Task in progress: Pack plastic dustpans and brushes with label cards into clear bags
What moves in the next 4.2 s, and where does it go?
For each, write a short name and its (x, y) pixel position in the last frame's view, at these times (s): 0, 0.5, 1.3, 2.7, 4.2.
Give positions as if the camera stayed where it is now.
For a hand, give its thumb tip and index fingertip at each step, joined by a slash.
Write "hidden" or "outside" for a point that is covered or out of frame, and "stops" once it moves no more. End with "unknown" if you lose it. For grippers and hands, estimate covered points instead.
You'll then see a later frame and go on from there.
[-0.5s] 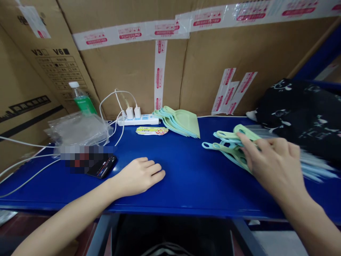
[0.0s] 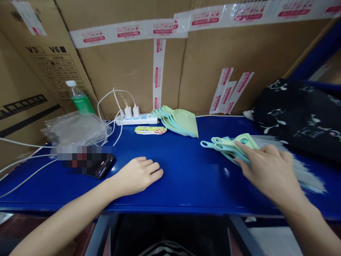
stack of blue and green brushes: (248, 151) (245, 145) (246, 144) (241, 156) (241, 156)
green brush with gray bristles: (247, 144) (233, 138) (230, 133) (232, 141) (232, 141)
left hand: (156, 173)/(159, 173) (156, 172)/(160, 172) (154, 171)/(157, 171) (158, 170)/(149, 173) (160, 171)/(151, 175)
right hand: (238, 155)/(229, 144) (223, 149)/(213, 140) (210, 148)/(212, 137) (179, 121)/(176, 126) (173, 151)/(174, 154)

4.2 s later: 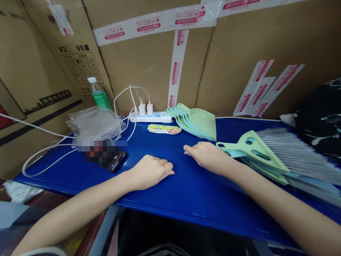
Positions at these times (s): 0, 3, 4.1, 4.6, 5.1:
left hand: (171, 172)/(161, 175) (192, 247)/(185, 234) (101, 157)/(111, 157) (99, 158)/(108, 162) (101, 158)/(105, 154)

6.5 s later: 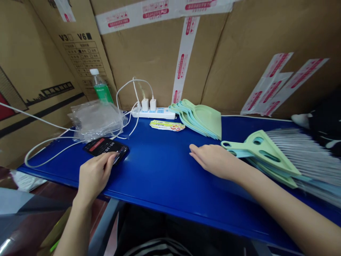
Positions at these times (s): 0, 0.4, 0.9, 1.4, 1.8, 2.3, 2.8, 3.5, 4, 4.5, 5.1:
left hand: (115, 155)/(117, 155) (142, 163)/(146, 165) (164, 152)/(173, 148) (165, 153)/(166, 155) (164, 153)/(164, 154) (162, 153)/(164, 153) (160, 149)/(160, 152) (164, 150)/(157, 152) (160, 148)/(160, 150) (161, 150)/(160, 152) (159, 147)/(161, 147)
right hand: (191, 153)/(194, 155) (191, 153)/(194, 155) (193, 153)/(193, 154) (194, 142)/(196, 146) (190, 145)/(198, 152) (193, 149)/(198, 156) (200, 148)/(195, 152) (196, 148)/(195, 151) (197, 146)/(199, 154) (203, 144)/(193, 147) (191, 146)/(206, 156)

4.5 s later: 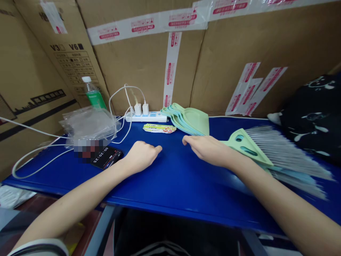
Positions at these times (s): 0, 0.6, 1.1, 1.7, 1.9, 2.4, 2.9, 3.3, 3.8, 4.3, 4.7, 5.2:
green plastic dustpan: (194, 119) (194, 119) (194, 119) (194, 119) (194, 119) (199, 121) (176, 131) (176, 159) (183, 166) (189, 172) (190, 172) (192, 173)
green brush with gray bristles: (252, 146) (252, 146) (252, 146) (252, 146) (252, 146) (259, 151) (253, 146) (230, 155) (211, 166) (188, 169) (184, 169) (183, 171)
left hand: (154, 152)/(153, 154) (152, 150)/(154, 150) (148, 151)/(154, 150) (166, 140)/(169, 140) (183, 127)/(187, 128) (191, 121)/(190, 126) (164, 143)/(165, 147) (168, 176)/(166, 180) (151, 141)/(150, 144) (159, 146)/(157, 158) (156, 150)/(162, 154) (164, 154)/(164, 160)
right hand: (192, 145)/(184, 148) (181, 147)/(195, 155) (191, 144)/(192, 151) (218, 134)/(211, 130) (225, 144)/(218, 136) (226, 145)/(228, 146) (219, 138)/(219, 139) (204, 144)/(207, 146) (185, 156)/(186, 156) (167, 158)/(163, 154) (170, 166)/(163, 146) (166, 172)/(160, 146)

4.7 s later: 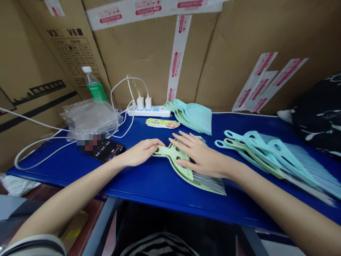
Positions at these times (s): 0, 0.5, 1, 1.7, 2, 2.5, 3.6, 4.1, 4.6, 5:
green plastic dustpan: (194, 168) (195, 169) (195, 174) (189, 174) (186, 174) (185, 172) stops
green brush with gray bristles: (189, 165) (187, 167) (185, 169) (182, 168) (178, 168) (176, 166) (174, 167) (175, 166) (176, 165) (177, 164)
yellow printed label card: hidden hidden hidden hidden hidden (161, 122) (162, 123) (180, 137) (189, 156) (194, 166)
left hand: (158, 145)/(165, 149) (167, 150)/(167, 155) (166, 154)/(167, 156) (160, 152)/(160, 157) (155, 152)/(155, 159) (157, 155)/(152, 162) stops
right hand: (173, 162)/(166, 141) (169, 167)/(163, 142) (169, 172)/(163, 144) (177, 157)/(173, 135) (178, 154)/(171, 139) (180, 125)/(171, 127) (173, 125)/(170, 129) (187, 147)/(180, 154) (193, 170)/(187, 170) (193, 180)/(183, 146)

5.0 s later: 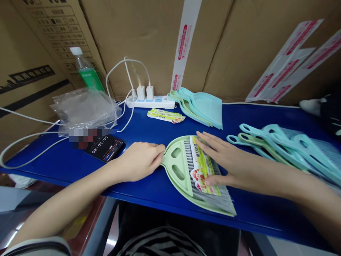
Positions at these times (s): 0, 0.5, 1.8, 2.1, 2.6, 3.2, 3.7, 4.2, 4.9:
green plastic dustpan: (193, 171) (194, 171) (194, 174) (194, 175) (194, 177) (196, 179) (196, 176) (195, 176) (217, 168)
green brush with gray bristles: (186, 167) (187, 167) (187, 169) (187, 169) (187, 171) (187, 171) (188, 169) (187, 169) (205, 157)
yellow printed label card: (204, 166) (206, 170) (208, 173) (208, 173) (209, 175) (210, 177) (210, 176) (211, 176) (239, 169)
clear plastic bag: hidden hidden hidden hidden hidden hidden (74, 109) (80, 109) (95, 118)
left hand: (162, 153)/(156, 163) (163, 153)/(155, 162) (162, 154)/(157, 162) (163, 155)/(157, 163) (161, 156)/(156, 165) (163, 154)/(156, 165) (126, 113)/(127, 118) (111, 116)/(112, 106) (105, 129)/(117, 125)
right hand: (201, 182)/(190, 142) (205, 188)/(190, 142) (204, 175)/(195, 143) (203, 153)/(192, 131) (197, 137)/(190, 140) (198, 135)/(196, 145) (199, 134)/(196, 145) (198, 134)/(195, 145) (218, 122)/(215, 134)

